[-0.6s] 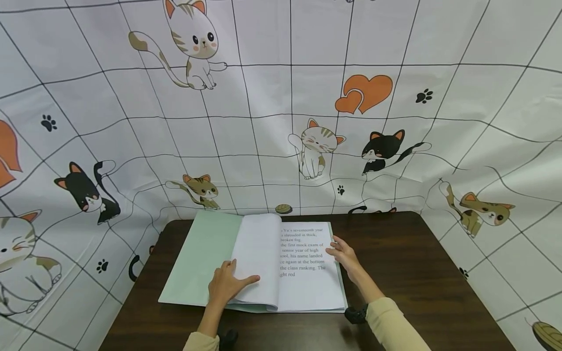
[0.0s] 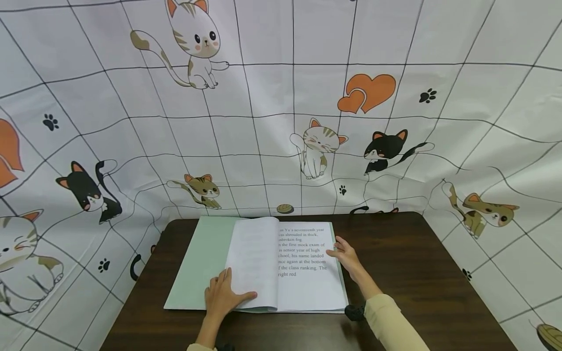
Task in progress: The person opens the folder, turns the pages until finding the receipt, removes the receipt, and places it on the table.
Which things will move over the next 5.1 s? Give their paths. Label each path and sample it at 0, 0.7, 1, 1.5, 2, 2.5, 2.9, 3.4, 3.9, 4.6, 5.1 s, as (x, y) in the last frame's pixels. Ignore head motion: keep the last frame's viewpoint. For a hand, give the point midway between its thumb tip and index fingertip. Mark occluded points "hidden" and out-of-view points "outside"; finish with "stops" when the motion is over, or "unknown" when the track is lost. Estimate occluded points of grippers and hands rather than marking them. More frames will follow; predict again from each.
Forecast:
right hand: (328, 243) (327, 246) (325, 247) (324, 248) (324, 246) (324, 243) (322, 239) (321, 238) (316, 235) (311, 233) (307, 233)

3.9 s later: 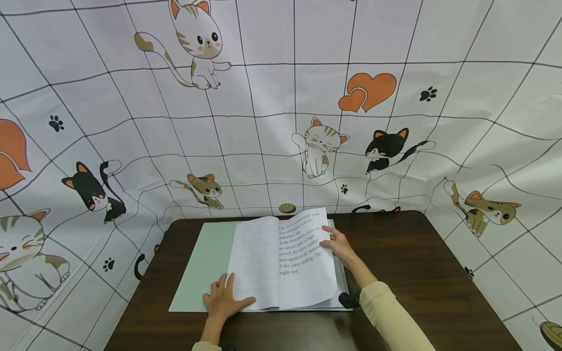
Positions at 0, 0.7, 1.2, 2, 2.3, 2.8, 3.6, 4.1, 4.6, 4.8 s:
white printed page: (306, 259) (303, 257) (300, 256) (297, 255) (297, 254) (296, 254) (294, 253) (292, 251) stops
left hand: (241, 285) (242, 283) (240, 285) (238, 277) (241, 274) (251, 263) (280, 252) (289, 253) (295, 254) (297, 254)
right hand: (318, 234) (313, 232) (309, 232) (302, 238) (300, 237) (298, 237) (296, 237) (294, 237) stops

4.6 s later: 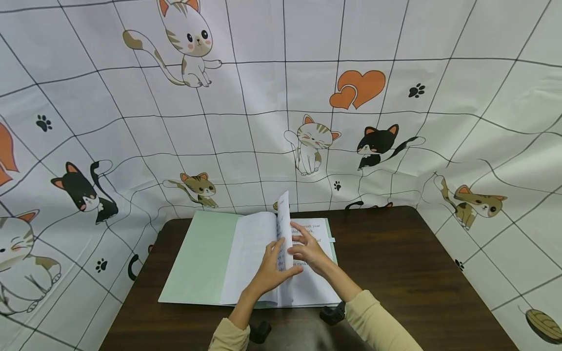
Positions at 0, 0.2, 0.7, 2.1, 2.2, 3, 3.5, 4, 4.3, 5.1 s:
white printed page: (284, 247) (284, 246) (282, 248) (277, 252) (276, 252) (271, 253) (266, 254) (261, 256) (257, 257) (251, 261)
left hand: (289, 251) (291, 251) (291, 250) (270, 253) (269, 254) (262, 256) (257, 259) (248, 264) (243, 265) (236, 274)
right hand: (286, 235) (285, 235) (284, 237) (294, 238) (295, 237) (303, 239) (313, 238) (322, 240) (323, 240) (326, 243)

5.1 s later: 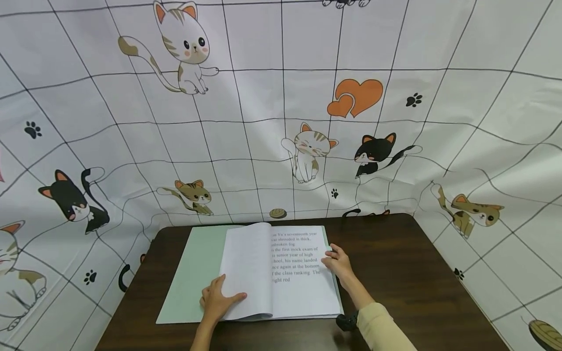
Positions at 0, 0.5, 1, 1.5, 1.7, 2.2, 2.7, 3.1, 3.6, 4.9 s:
left hand: (232, 284) (227, 286) (224, 286) stops
right hand: (323, 251) (323, 249) (324, 249) (324, 245) (323, 242) (320, 242) stops

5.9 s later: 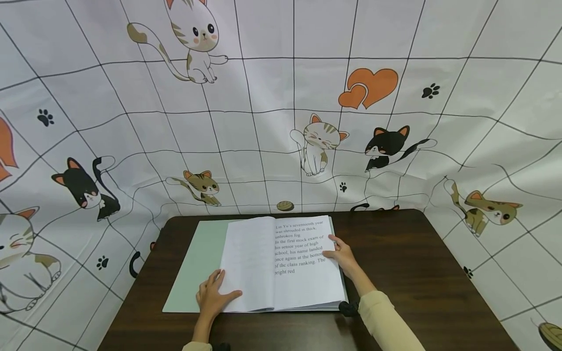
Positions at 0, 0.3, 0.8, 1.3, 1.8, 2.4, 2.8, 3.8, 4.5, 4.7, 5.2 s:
white printed page: (306, 261) (306, 262) (305, 261) (306, 260) (305, 258) (304, 256) (304, 256) (301, 255) (297, 253) stops
left hand: (229, 279) (229, 279) (230, 279) (230, 279) (230, 279) (229, 279) (231, 278) (245, 258) (283, 237) (290, 233) (298, 227)
right hand: (322, 243) (320, 246) (321, 249) (320, 249) (318, 248) (316, 250) (316, 251) (311, 251) (306, 252) (304, 252) (300, 259)

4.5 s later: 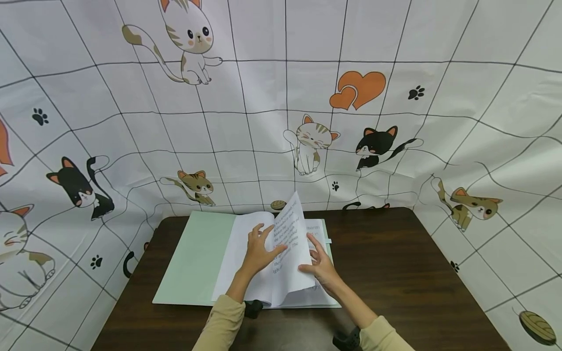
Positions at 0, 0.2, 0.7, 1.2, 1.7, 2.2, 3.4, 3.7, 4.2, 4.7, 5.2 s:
white printed page: (291, 250) (290, 249) (288, 250) (285, 251) (283, 252) (280, 251) (273, 252) (269, 251) (257, 255) (248, 258) (246, 259)
left hand: (277, 235) (283, 230) (292, 225) (295, 226) (285, 225) (276, 227) (264, 234) (261, 234) (245, 237) (232, 244) (227, 254)
right hand: (299, 249) (297, 249) (293, 256) (290, 260) (284, 261) (282, 258) (306, 252) (310, 251) (319, 248) (323, 245) (324, 244)

